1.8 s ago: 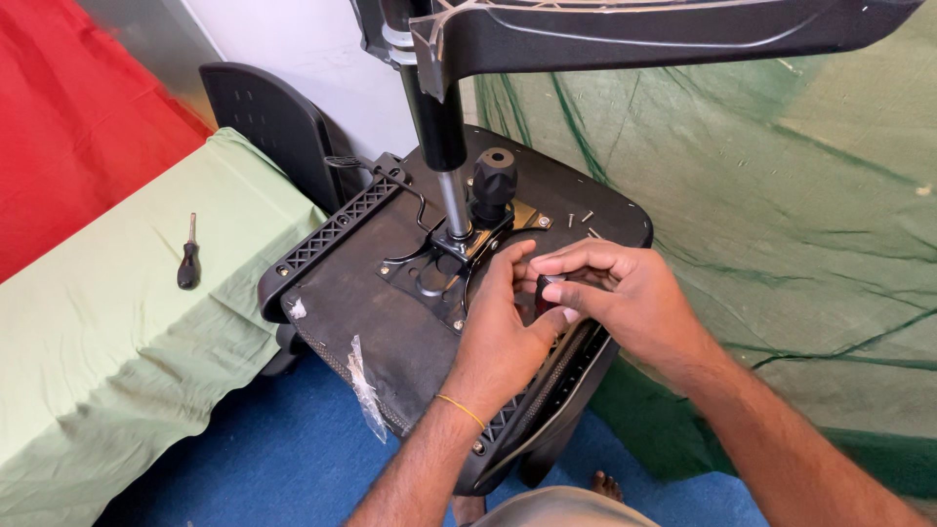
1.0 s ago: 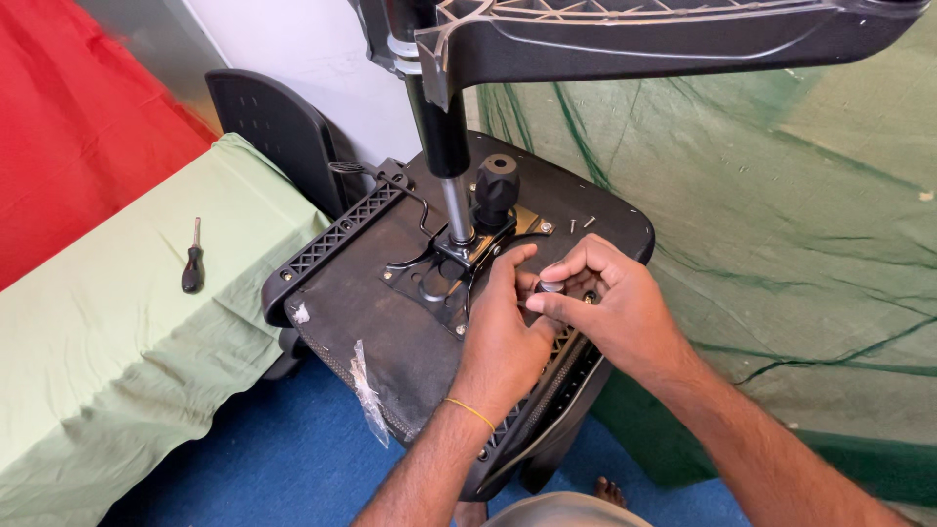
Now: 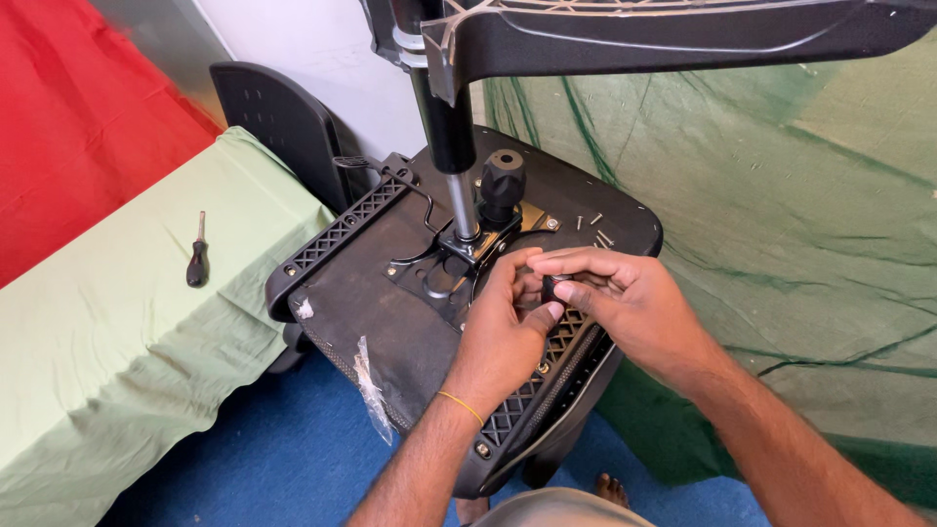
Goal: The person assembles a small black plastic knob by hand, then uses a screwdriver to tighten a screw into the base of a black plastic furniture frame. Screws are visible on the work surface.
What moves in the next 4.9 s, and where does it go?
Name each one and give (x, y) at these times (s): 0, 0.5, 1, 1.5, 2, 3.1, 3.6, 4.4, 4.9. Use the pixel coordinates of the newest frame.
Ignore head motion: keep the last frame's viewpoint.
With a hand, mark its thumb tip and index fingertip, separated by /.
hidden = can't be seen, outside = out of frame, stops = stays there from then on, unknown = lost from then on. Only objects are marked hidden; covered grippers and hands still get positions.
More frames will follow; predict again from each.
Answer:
right hand: (563, 294)/(543, 269) (570, 296)/(549, 271) (560, 297)/(573, 283) (563, 296)/(561, 279) (572, 296)/(556, 273) (575, 303)/(558, 281) (573, 305)/(559, 276) (565, 300)/(544, 275) (577, 303)/(561, 279)

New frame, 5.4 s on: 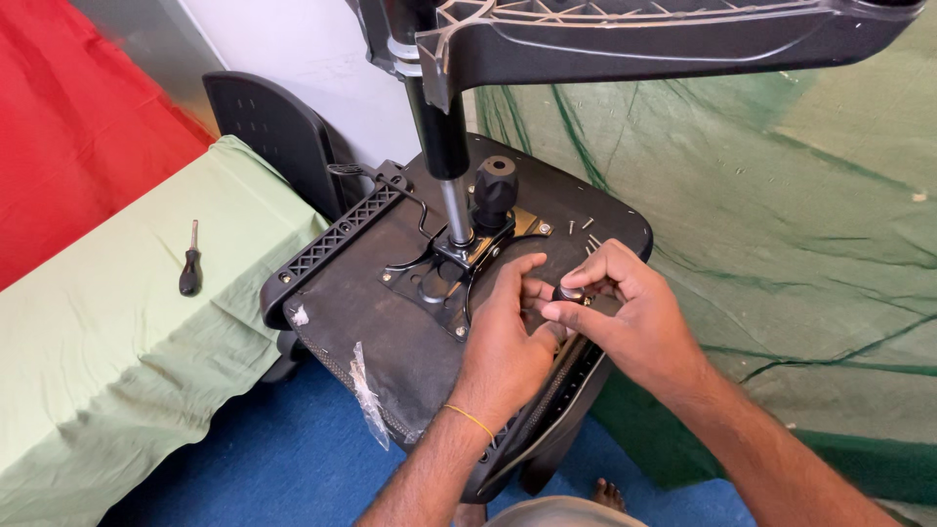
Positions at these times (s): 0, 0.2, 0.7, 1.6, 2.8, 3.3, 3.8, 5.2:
black-handled screwdriver with silver end cap: (567, 296) (565, 301) (542, 303) (570, 279) (551, 285) (561, 279) (564, 285) (545, 291)
right hand: (555, 312)/(572, 288) (567, 314)/(551, 294) (534, 320)/(542, 300) (560, 296)/(583, 278) (559, 295)/(563, 280) (564, 291)/(572, 272) (565, 300)/(569, 277) (551, 302)/(553, 288)

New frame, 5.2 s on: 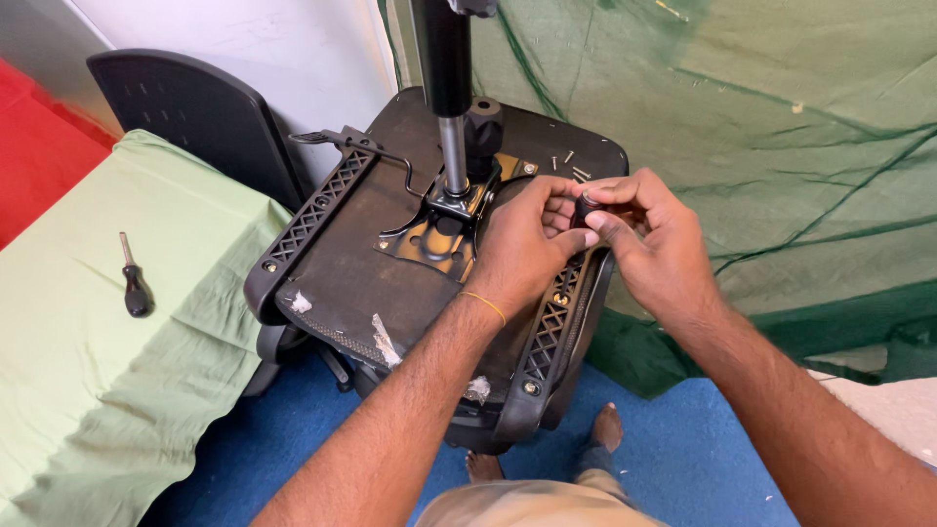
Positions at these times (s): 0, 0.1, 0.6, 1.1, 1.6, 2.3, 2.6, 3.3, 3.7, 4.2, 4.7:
black-handled screwdriver with silver end cap: (586, 211) (586, 211) (594, 212) (591, 218) (605, 226) (596, 228) (603, 225) (600, 222) (598, 220) (592, 215) (583, 202)
left hand: (592, 237)/(577, 194) (594, 238)/(580, 195) (579, 230)/(595, 197) (595, 247)/(574, 221) (590, 246)/(604, 210) (591, 257)/(591, 225) (605, 255)/(596, 220) (596, 247)/(596, 219) (591, 241)/(596, 210) (582, 237)/(572, 203) (577, 236)/(552, 171)
right hand: (595, 219)/(598, 203) (594, 221)/(600, 206) (575, 215)/(608, 207) (594, 235)/(597, 212) (588, 231)/(619, 228) (592, 238)/(602, 216) (587, 233)/(613, 219) (588, 232)/(610, 211) (603, 232)/(605, 204) (574, 224)/(607, 203) (582, 217)/(589, 189)

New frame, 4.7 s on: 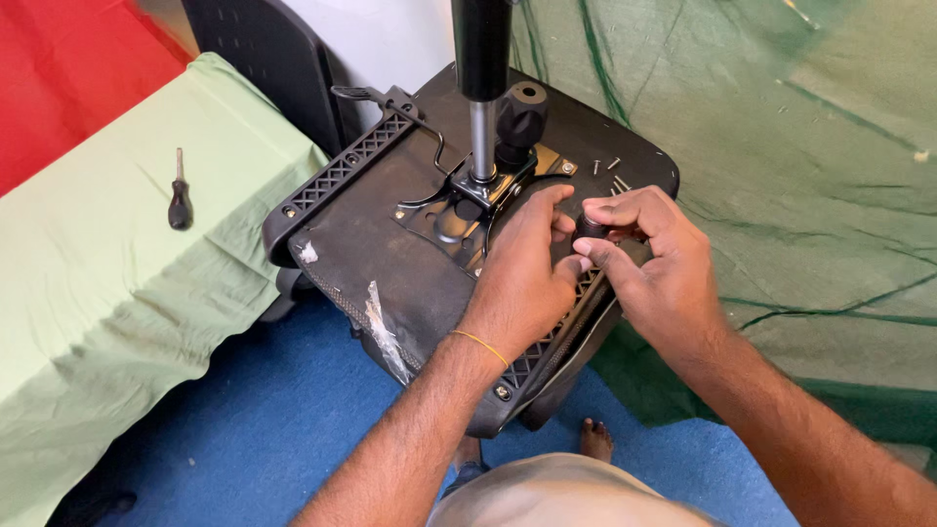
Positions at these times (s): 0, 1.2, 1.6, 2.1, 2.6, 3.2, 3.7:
black-handled screwdriver with silver end cap: (591, 227) (575, 242) (589, 241) (601, 256) (595, 254) (582, 245) (577, 242)
left hand: (579, 261)/(565, 188) (583, 270)/(559, 202) (602, 276)/(579, 225) (598, 275)/(588, 246) (610, 277)/(577, 252) (581, 265)/(590, 245) (589, 267)/(565, 246)
right hand: (587, 242)/(600, 215) (573, 261)/(582, 235) (591, 258)/(592, 226) (609, 272)/(597, 245) (609, 264)/(602, 245) (599, 245)/(585, 226) (569, 258)/(590, 233)

